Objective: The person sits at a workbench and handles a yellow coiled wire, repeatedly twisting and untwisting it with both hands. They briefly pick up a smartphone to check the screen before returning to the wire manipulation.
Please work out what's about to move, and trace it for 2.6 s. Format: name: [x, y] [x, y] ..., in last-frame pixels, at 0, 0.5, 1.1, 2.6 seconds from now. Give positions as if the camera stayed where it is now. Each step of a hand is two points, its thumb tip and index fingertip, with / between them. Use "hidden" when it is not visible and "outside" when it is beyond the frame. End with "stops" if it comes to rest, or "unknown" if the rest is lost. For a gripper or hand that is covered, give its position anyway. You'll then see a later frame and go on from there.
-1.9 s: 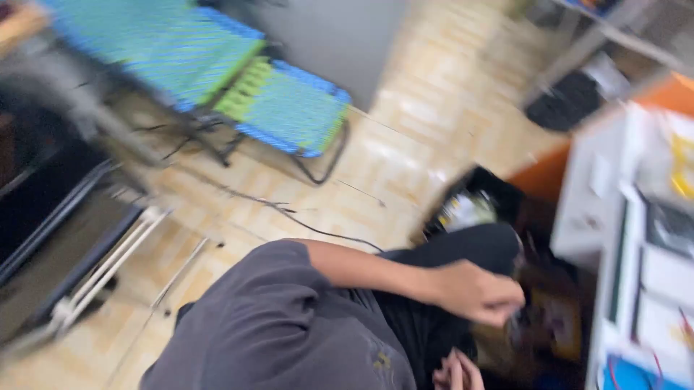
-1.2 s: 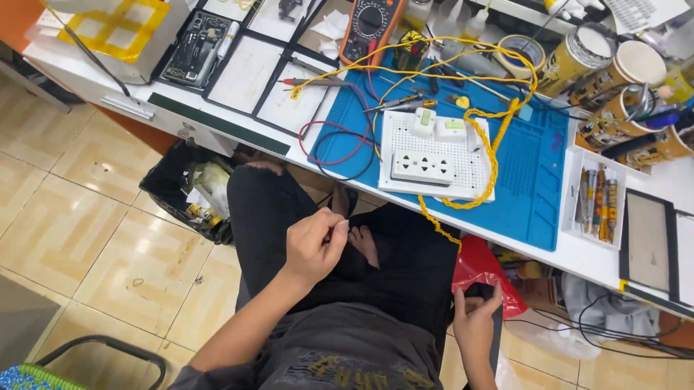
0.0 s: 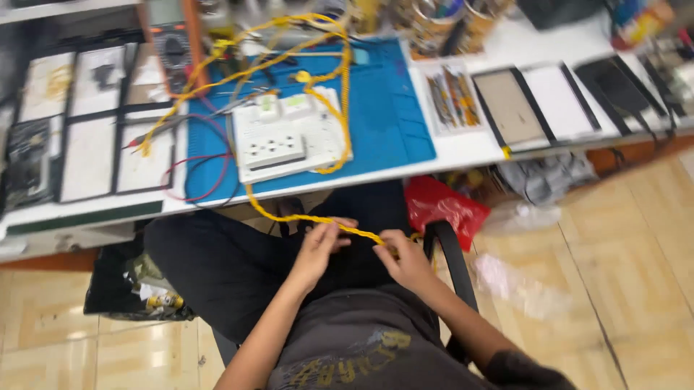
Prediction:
yellow braided power cord: [331, 223] [321, 280] [318, 297] [318, 297]
black swivel chair with armrests: [453, 265] [453, 265] [454, 268] [397, 225]
left hand: [335, 222]/[353, 226] [292, 242]/[308, 241] [226, 337]/[206, 332] [113, 297]/[106, 294]
right hand: [378, 248]/[381, 238] [429, 231]/[429, 225] [448, 270]/[460, 252] [425, 122]/[424, 118]

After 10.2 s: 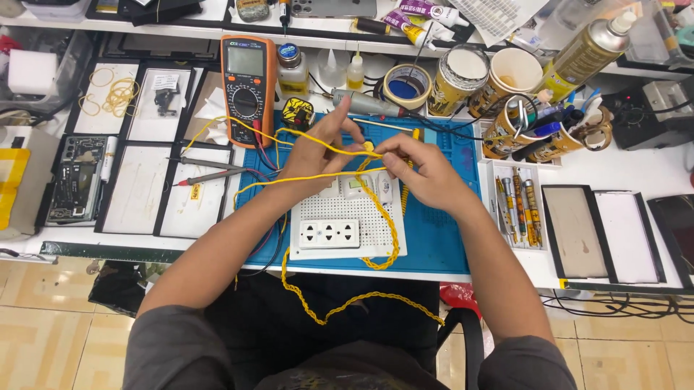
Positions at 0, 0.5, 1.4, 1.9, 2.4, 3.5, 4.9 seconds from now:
yellow partly braided wire with loose strands: [371, 160] [381, 167] [425, 137] [377, 142] [381, 152] [375, 162] [371, 147]
left hand: [358, 144]/[348, 95] [364, 234]/[386, 141] [203, 251]/[222, 248] [368, 349]/[427, 322] [425, 285]/[463, 248] [402, 142]/[400, 87] [368, 148]/[374, 141]
right hand: [386, 153]/[373, 155] [400, 151]/[392, 151] [452, 109]/[449, 111] [386, 122]/[386, 123] [394, 127]/[391, 125] [393, 124]/[388, 123] [381, 135]/[376, 132]

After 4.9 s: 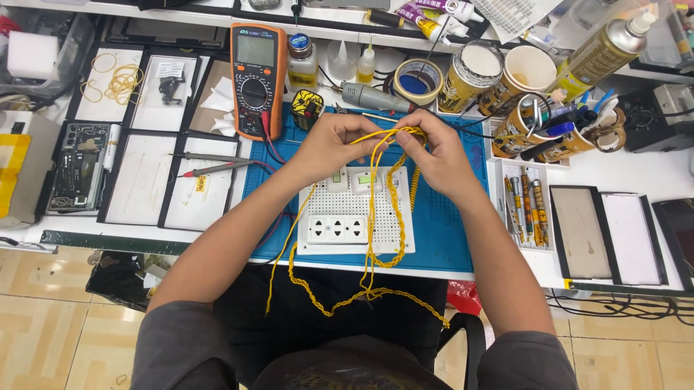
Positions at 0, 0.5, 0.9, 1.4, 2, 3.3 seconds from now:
left hand: [383, 144]/[390, 137] [380, 140]/[383, 126] [377, 155]/[379, 142] [384, 164]/[386, 152] [384, 149]/[385, 141] [369, 139]/[373, 139]
right hand: [397, 131]/[392, 128] [396, 129]/[392, 126] [390, 138]/[387, 135] [390, 139]/[386, 140] [394, 131]/[391, 132] [409, 140]/[405, 118]

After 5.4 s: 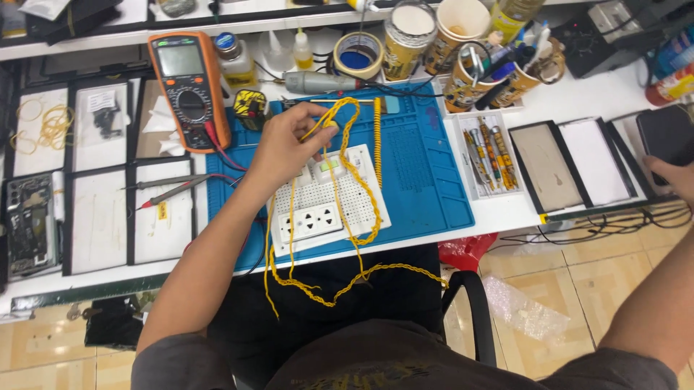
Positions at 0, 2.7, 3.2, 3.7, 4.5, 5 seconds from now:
yellow partly braided wire with loose strands: [334, 128] [320, 112] [321, 111] [320, 113] [325, 116] [325, 119]
black smartphone: [668, 139] hidden [673, 171] [649, 151] [643, 151] [643, 151]
left hand: [335, 130]/[329, 117] [314, 133]/[307, 115] [316, 133]/[309, 115] [319, 131]/[313, 114] [321, 115]/[323, 105] [304, 109]/[313, 97]

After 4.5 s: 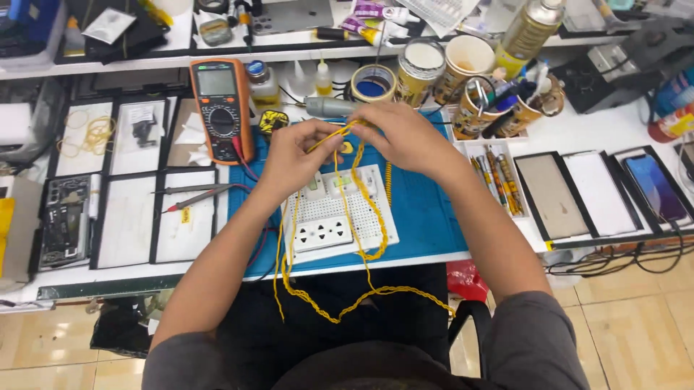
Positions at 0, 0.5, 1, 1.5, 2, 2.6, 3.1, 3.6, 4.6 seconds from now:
yellow partly braided wire with loose strands: [345, 139] [344, 141] [348, 137] [350, 154] [352, 152] [352, 158] [349, 135] [346, 142] [352, 146]
left hand: [340, 138]/[343, 129] [326, 132]/[335, 122] [340, 145]/[342, 123] [337, 153]/[338, 155] [343, 143]/[356, 139] [344, 148]/[352, 146] [336, 134]/[342, 129] [338, 138]/[334, 124] [344, 156]/[353, 148]
right hand: [359, 128]/[355, 126] [348, 139]/[341, 135] [355, 123]/[348, 130] [352, 134]/[343, 125] [356, 132]/[345, 117] [356, 132]/[347, 117] [356, 123]/[347, 108] [351, 127]/[343, 118] [353, 125]/[347, 121]

